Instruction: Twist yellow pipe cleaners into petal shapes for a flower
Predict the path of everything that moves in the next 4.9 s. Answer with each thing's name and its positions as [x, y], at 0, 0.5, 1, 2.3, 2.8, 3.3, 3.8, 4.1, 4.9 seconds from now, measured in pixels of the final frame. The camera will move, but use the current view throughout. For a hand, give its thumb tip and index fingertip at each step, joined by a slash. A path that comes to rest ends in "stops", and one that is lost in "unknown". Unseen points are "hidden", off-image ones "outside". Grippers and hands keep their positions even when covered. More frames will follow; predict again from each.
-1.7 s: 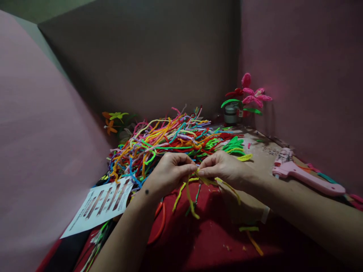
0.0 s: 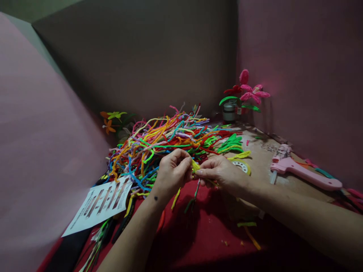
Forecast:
yellow pipe cleaner petal piece: [195, 167] [196, 165] [196, 163] [195, 167] [198, 165] [199, 169] [205, 157] [204, 158] [209, 156]
left hand: [194, 158]/[192, 162] [194, 157]/[193, 160] [193, 155]/[192, 160] [192, 156]/[191, 164] [198, 160]/[198, 163] [200, 161]/[197, 163] [207, 163]/[208, 169] [208, 167]/[207, 170] [210, 177]/[222, 175]
right hand: [195, 173]/[200, 182] [195, 172]/[201, 181] [195, 168]/[200, 175] [199, 167]/[193, 172] [196, 170]/[197, 177] [195, 171]/[196, 176] [201, 158]/[203, 160] [202, 162]/[203, 162] [207, 157]/[208, 157]

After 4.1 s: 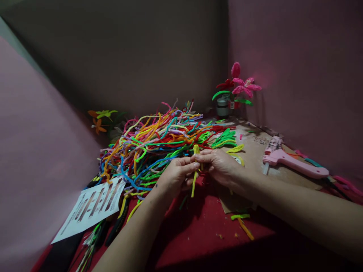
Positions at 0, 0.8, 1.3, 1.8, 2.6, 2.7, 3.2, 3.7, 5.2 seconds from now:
left hand: [201, 163]/[200, 166] [203, 173]/[215, 170] [193, 166]/[197, 167] [194, 168]/[193, 173] [190, 161]/[187, 161] [192, 159]/[189, 166] [202, 167]/[196, 159] [199, 170]/[198, 166] [195, 160]/[196, 163]
right hand: [194, 158]/[195, 158] [199, 153]/[201, 152] [201, 161]/[202, 164] [199, 163]/[202, 169] [199, 154]/[200, 157] [198, 155]/[200, 158] [198, 159]/[200, 161] [199, 154]/[201, 155] [196, 155]/[198, 160]

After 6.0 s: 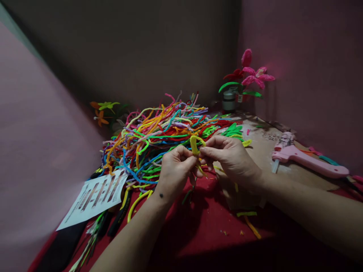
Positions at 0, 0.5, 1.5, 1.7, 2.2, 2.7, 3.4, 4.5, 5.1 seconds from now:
yellow pipe cleaner petal piece: [195, 147] [197, 144] [196, 146] [196, 146] [200, 147] [204, 152] [206, 155] stops
left hand: [200, 158]/[195, 160] [197, 150]/[197, 151] [199, 154]/[198, 157] [201, 155]/[199, 158] [197, 156]/[199, 159] [205, 159]/[197, 153] [208, 162]/[204, 156] [207, 166]/[203, 171] [206, 166]/[200, 173]
right hand: [201, 149]/[205, 152] [201, 148]/[204, 151] [203, 147]/[207, 151] [202, 149]/[206, 151] [201, 153]/[205, 157] [201, 147]/[206, 152] [204, 143]/[211, 146] [202, 143]/[212, 152] [201, 144]/[210, 155]

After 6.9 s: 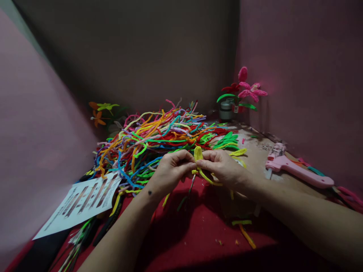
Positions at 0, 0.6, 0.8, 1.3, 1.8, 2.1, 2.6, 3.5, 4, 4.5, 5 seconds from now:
yellow pipe cleaner petal piece: [198, 156] [194, 153] [195, 152] [194, 153] [193, 156] [194, 155] [192, 155] [194, 158] [194, 158] [192, 158] [192, 162]
left hand: [199, 164]/[196, 167] [193, 154]/[191, 158] [195, 155]/[192, 159] [197, 161]/[191, 156] [195, 166]/[193, 154] [196, 161]/[195, 161] [196, 163]/[195, 165] [197, 163]/[197, 167] [198, 163]/[198, 166] [197, 159]/[196, 154] [192, 154]/[191, 159]
right hand: [194, 162]/[202, 169] [193, 167]/[194, 171] [193, 166]/[194, 170] [195, 165]/[198, 170] [194, 167]/[201, 173] [195, 167]/[200, 173] [197, 164]/[196, 167] [202, 161]/[203, 167] [202, 163]/[202, 168] [200, 166]/[199, 172] [200, 169]/[200, 176]

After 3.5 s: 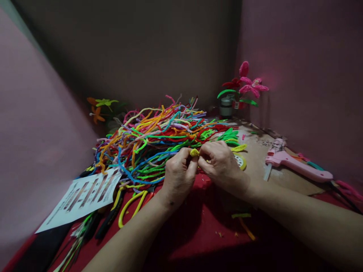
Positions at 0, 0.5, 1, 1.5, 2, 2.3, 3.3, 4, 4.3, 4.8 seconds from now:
yellow pipe cleaner petal piece: [195, 153] [195, 153] [192, 153] [192, 157] [192, 157] [191, 158] [192, 161] [193, 161] [196, 150] [200, 147]
left hand: [197, 158]/[197, 162] [198, 158]/[198, 161] [197, 154]/[197, 150] [192, 149]/[191, 154] [193, 150]/[194, 151] [195, 152]/[193, 159] [192, 152]/[189, 156] [196, 155]/[194, 160] [196, 150]/[194, 159] [198, 162]/[200, 166]
right hand: [202, 156]/[203, 162] [202, 158]/[203, 163] [200, 161]/[199, 167] [201, 164]/[201, 171] [194, 164]/[199, 172] [192, 165]/[198, 174] [194, 172]/[201, 177] [196, 169]/[204, 173] [196, 159]/[205, 165] [198, 153]/[203, 159]

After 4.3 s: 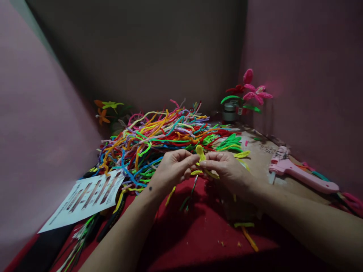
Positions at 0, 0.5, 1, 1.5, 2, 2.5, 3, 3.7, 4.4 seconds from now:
yellow pipe cleaner petal piece: [201, 156] [204, 152] [207, 146] [208, 146] [206, 147] [197, 158] [199, 157] [199, 168] [204, 155]
left hand: [201, 156]/[198, 165] [202, 168]/[204, 172] [204, 158]/[206, 163] [211, 164]/[204, 174] [206, 165]/[200, 172] [200, 162]/[195, 165] [200, 158]/[197, 165] [200, 158]/[202, 161] [202, 160]/[200, 164]
right hand: [200, 164]/[209, 171] [203, 159]/[207, 165] [204, 153]/[203, 155] [204, 153]/[207, 158] [204, 154]/[210, 160] [199, 168]/[206, 173] [201, 167]/[206, 170] [202, 175]/[207, 178] [203, 159]/[207, 166]

